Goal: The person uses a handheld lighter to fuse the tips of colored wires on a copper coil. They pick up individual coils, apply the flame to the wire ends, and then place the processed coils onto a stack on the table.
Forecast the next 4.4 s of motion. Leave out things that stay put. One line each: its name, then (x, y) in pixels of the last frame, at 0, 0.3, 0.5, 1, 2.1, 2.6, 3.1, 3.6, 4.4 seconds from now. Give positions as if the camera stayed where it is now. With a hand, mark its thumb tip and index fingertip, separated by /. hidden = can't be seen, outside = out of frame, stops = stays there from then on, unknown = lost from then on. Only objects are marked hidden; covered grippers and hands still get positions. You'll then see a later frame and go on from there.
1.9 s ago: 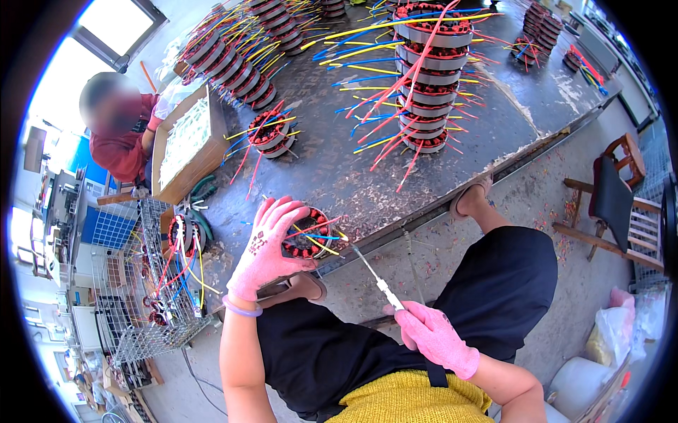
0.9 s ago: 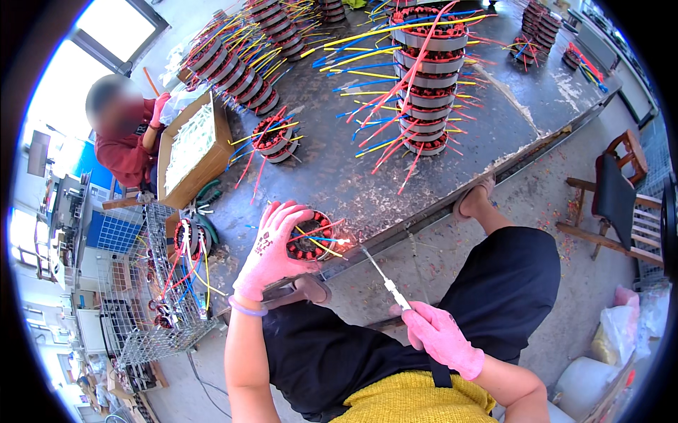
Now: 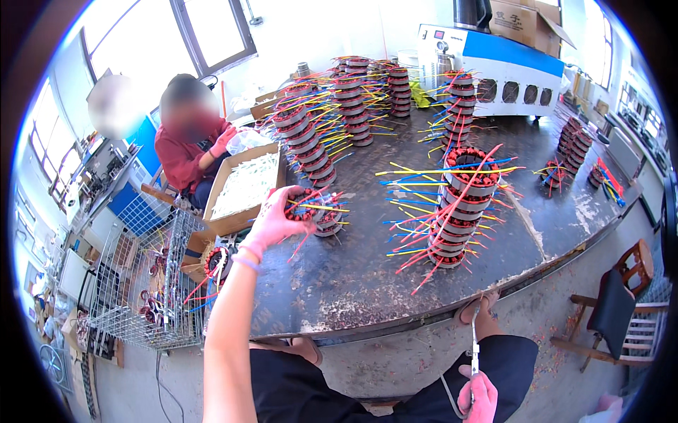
handheld gas torch lighter: (475, 360) (476, 357) (475, 355) (474, 360) (449, 378) (432, 372) (435, 370) (437, 365) (435, 372)
stator coil with colored wires: (471, 166) (471, 166) (471, 166) (471, 166) (322, 288) (299, 306) stops
left hand: (314, 232)/(302, 190) (322, 219)/(312, 185) (326, 221)/(313, 188) (321, 220)/(311, 187) (331, 316)/(323, 257) (178, 354)/(175, 302) unknown
right hand: (478, 375)/(468, 395) (479, 373)/(464, 383) (478, 371)/(470, 391) (476, 373)/(466, 393) (455, 394)/(436, 391) (441, 386)/(440, 408) (433, 384)/(431, 406) (445, 384)/(439, 397) (435, 379)/(430, 398)

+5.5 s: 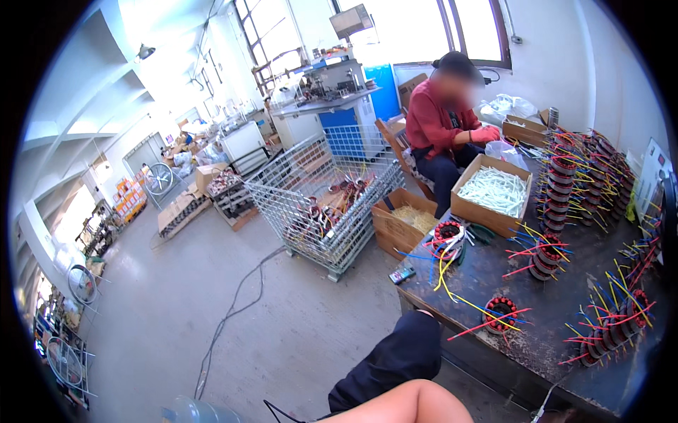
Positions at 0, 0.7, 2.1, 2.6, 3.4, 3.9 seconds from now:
handheld gas torch lighter: (538, 413) (526, 420) (488, 412) (486, 408) stops
left hand: outside (513, 323)/(515, 293) (489, 343)/(517, 303) (482, 339)/(516, 303) stops
right hand: (525, 414)/outside outside outside/(473, 419) (478, 422)/(471, 415) stops

